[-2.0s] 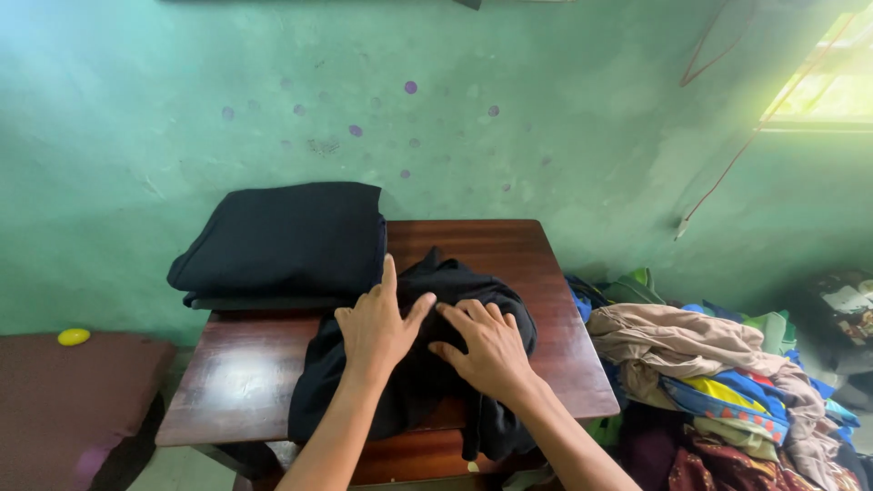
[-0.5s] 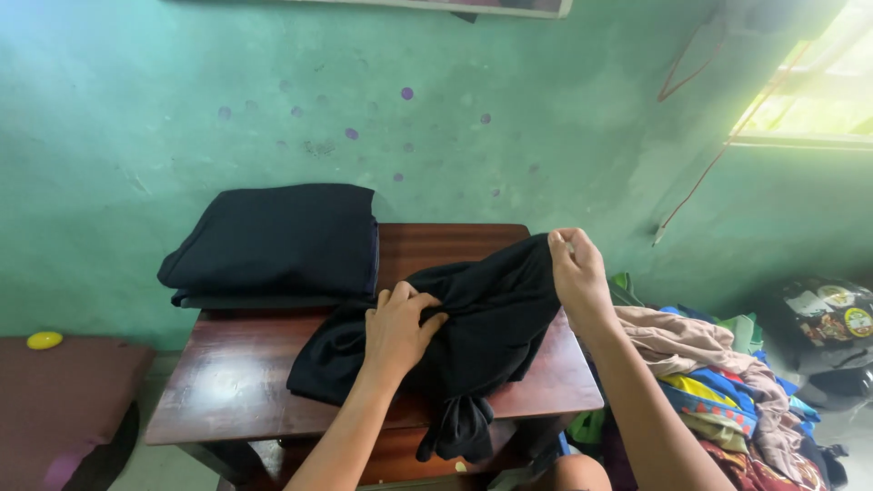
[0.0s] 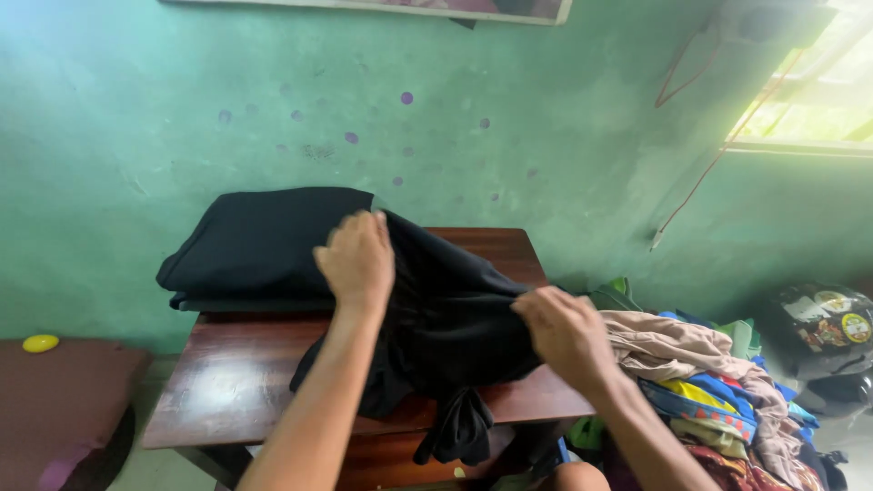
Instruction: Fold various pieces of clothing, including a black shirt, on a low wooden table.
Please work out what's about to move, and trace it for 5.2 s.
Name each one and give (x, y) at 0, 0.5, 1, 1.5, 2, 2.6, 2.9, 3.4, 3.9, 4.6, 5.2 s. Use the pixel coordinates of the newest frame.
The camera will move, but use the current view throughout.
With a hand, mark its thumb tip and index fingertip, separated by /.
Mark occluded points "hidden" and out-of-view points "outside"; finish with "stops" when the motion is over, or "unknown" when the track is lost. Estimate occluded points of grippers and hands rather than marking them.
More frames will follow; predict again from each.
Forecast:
black long-sleeved shirt: (443, 327) (447, 329) (436, 320) (428, 323) (466, 267) (447, 345) (475, 323) (443, 342) (434, 337) (432, 338) (426, 340)
left hand: (379, 214)/(370, 234) (430, 256)/(406, 262) (428, 297)/(405, 268) (333, 264)/(298, 248) (259, 210)/(257, 225) (421, 348)/(406, 288) (375, 292)/(373, 271) (332, 364)/(312, 323) (367, 339)/(355, 309) (361, 334)/(358, 308) (356, 337)/(352, 314)
right hand: (526, 310)/(522, 306) (501, 307)/(500, 288) (453, 309)/(452, 295) (450, 314)/(448, 302) (711, 210)/(688, 214) (496, 333)/(490, 299) (581, 249)/(578, 235) (532, 314)/(538, 298) (484, 322)/(477, 303) (505, 299)/(501, 295) (496, 299)/(491, 297)

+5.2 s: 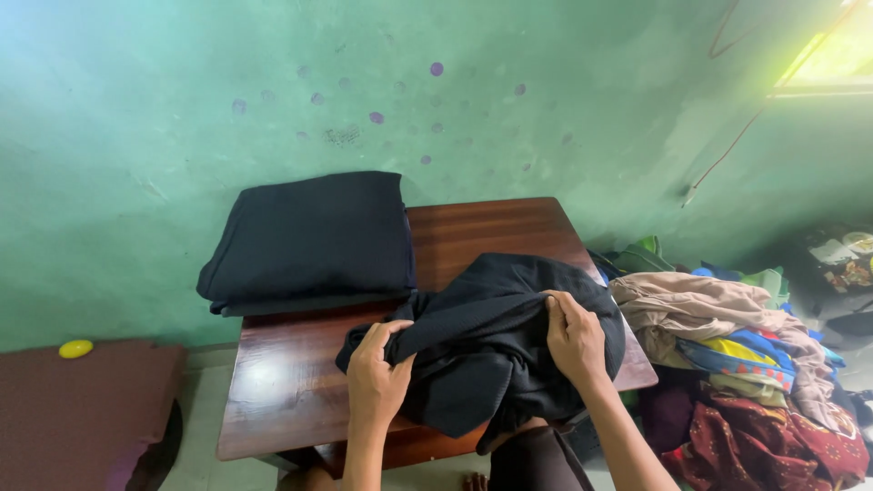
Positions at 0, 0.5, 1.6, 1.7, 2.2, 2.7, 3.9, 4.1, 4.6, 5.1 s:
black long-sleeved shirt: (484, 344) (510, 344) (503, 326) (492, 333) (482, 358) (474, 361) (480, 348) (471, 360) (478, 349) (481, 351)
left hand: (414, 346)/(409, 323) (426, 313)/(410, 325) (445, 215)/(434, 231) (438, 243)/(427, 258) (410, 253)/(414, 252) (388, 264)/(407, 266) (383, 251)/(399, 289) (412, 262)/(430, 296) (434, 270)/(410, 268) (407, 284)/(406, 288)
right hand: (550, 297)/(543, 293) (579, 217)/(568, 225) (550, 203)/(540, 199) (547, 209)/(537, 198) (513, 272)/(508, 251) (488, 316)/(496, 299) (545, 302)/(526, 271) (494, 328)/(480, 315) (509, 262)/(498, 278) (598, 242)/(584, 246)

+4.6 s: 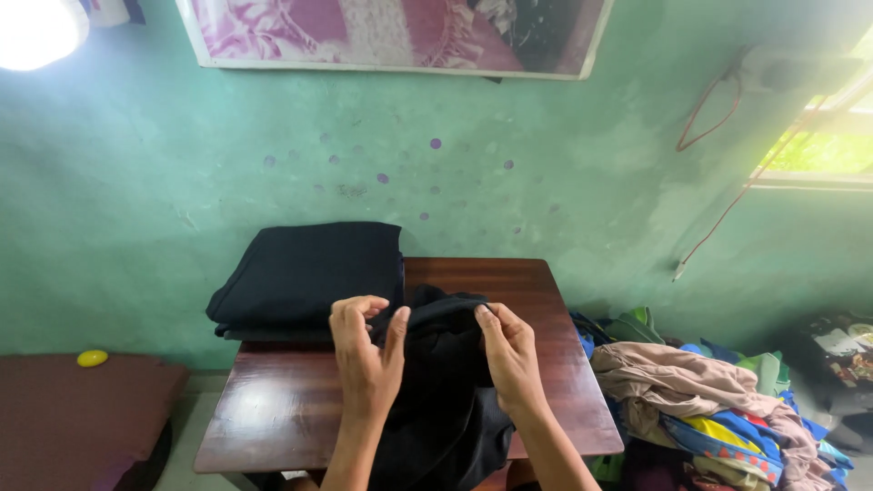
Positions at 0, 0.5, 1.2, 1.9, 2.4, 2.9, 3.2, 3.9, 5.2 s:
black long-sleeved shirt: (441, 385) (445, 387) (440, 401) (458, 386) (446, 390) (436, 398) (453, 400) (476, 377) (438, 389)
left hand: (405, 309)/(387, 305) (385, 319)/(384, 323) (364, 330)/(380, 330) (439, 373)/(438, 329) (371, 325)/(394, 350) (375, 319)/(400, 353) (394, 316)/(412, 352) (439, 402)/(399, 355) (407, 405)/(402, 381)
right hand: (479, 308)/(469, 322) (561, 298)/(548, 300) (449, 377)/(437, 333) (524, 295)/(514, 296) (503, 315)/(492, 330) (451, 375)/(445, 332) (506, 334)/(494, 320) (651, 304)/(685, 283) (565, 314)/(565, 306)

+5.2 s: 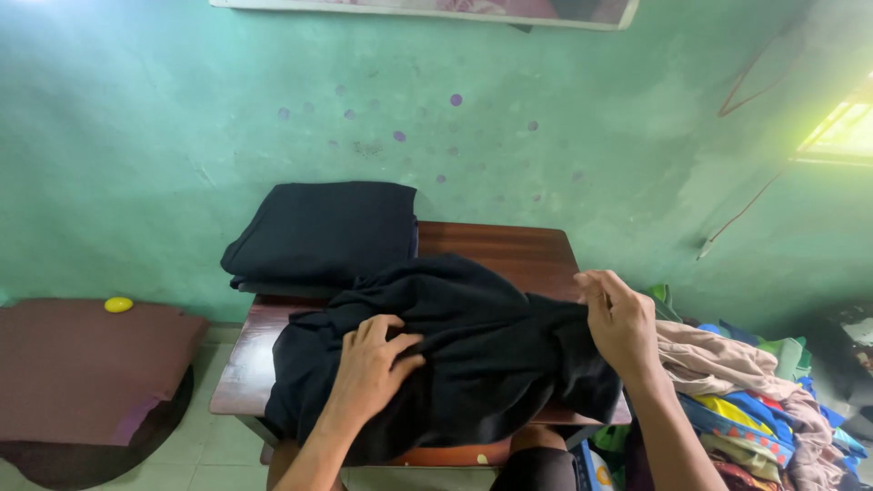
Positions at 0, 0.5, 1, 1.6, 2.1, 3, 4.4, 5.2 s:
black long-sleeved shirt: (450, 348) (453, 313) (412, 268) (414, 285) (395, 275) (404, 271) (411, 280) (403, 271)
left hand: (420, 362)/(415, 339) (395, 256)/(375, 236) (343, 192)/(309, 144) (316, 301)/(322, 267) (460, 318)/(450, 284) (493, 306)/(489, 310) (487, 296)/(499, 300) (475, 288)/(488, 294)
right hand: (584, 281)/(584, 273) (625, 261)/(611, 248) (572, 215)/(600, 172) (589, 274)/(576, 285) (547, 314)/(552, 299) (550, 321)/(544, 310) (601, 313)/(593, 299) (552, 323)/(559, 303)

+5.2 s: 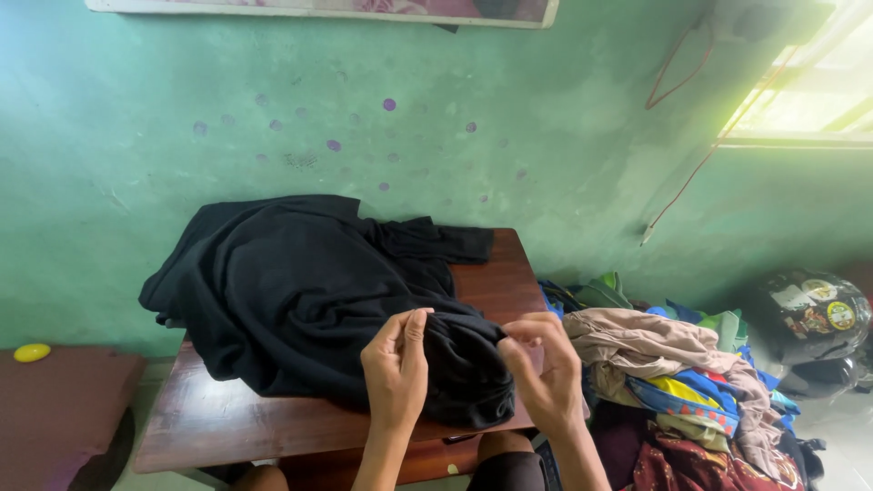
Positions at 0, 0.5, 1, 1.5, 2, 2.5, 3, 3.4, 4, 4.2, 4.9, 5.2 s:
black long-sleeved shirt: (341, 300) (355, 301) (347, 298) (351, 314) (349, 334) (383, 332) (382, 347) (384, 321) (370, 339) (373, 340) (377, 339) (382, 329)
left hand: (421, 311)/(437, 314) (383, 312)/(407, 322) (425, 326)/(438, 334) (300, 374)/(260, 325) (216, 339)/(219, 330) (174, 364)/(182, 333) (186, 358)/(183, 338) (307, 363)/(283, 329) (271, 362)/(263, 353) (190, 368)/(189, 358) (351, 406)/(333, 391) (291, 354)/(291, 339)
right hand: (504, 339)/(510, 316) (544, 314)/(540, 318) (551, 315)/(530, 324) (510, 367)/(527, 323) (545, 301)/(537, 281) (662, 295)/(646, 270) (611, 299)/(602, 279) (504, 331)/(508, 328) (549, 326)/(544, 328) (617, 313)/(608, 310) (525, 312)/(532, 304) (535, 282)/(533, 282)

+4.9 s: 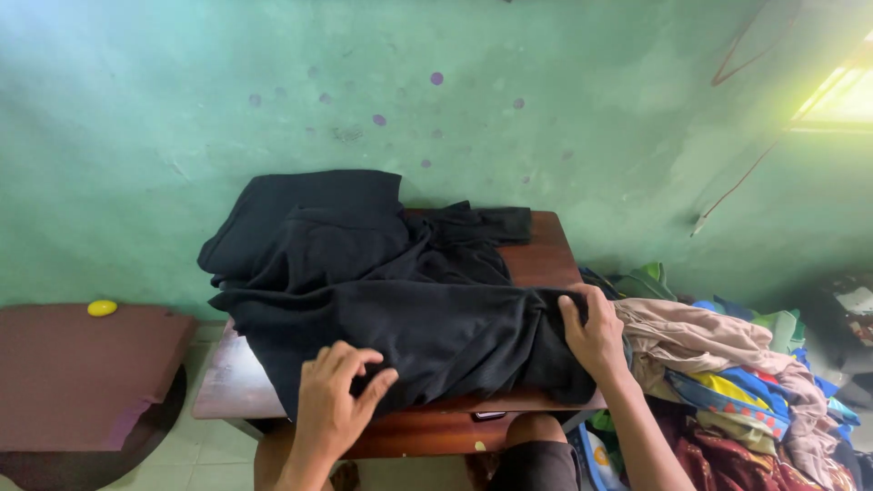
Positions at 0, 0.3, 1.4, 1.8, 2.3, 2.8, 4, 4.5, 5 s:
black long-sleeved shirt: (416, 314) (426, 301) (385, 333) (399, 301) (400, 284) (388, 340) (389, 363) (385, 361) (385, 309)
left hand: (393, 372)/(376, 357) (342, 318)/(343, 304) (260, 286)/(231, 259) (243, 215)/(205, 192) (231, 291)/(232, 302) (215, 240)/(203, 238) (239, 294)/(235, 287) (193, 261)/(188, 256) (187, 277)/(187, 271)
right hand: (565, 296)/(572, 289) (579, 266)/(577, 265) (573, 328)/(569, 302) (557, 226)/(584, 181) (610, 261)/(597, 264) (685, 236)/(672, 238) (543, 305)/(547, 279) (515, 284)/(511, 268) (574, 329)/(565, 303)

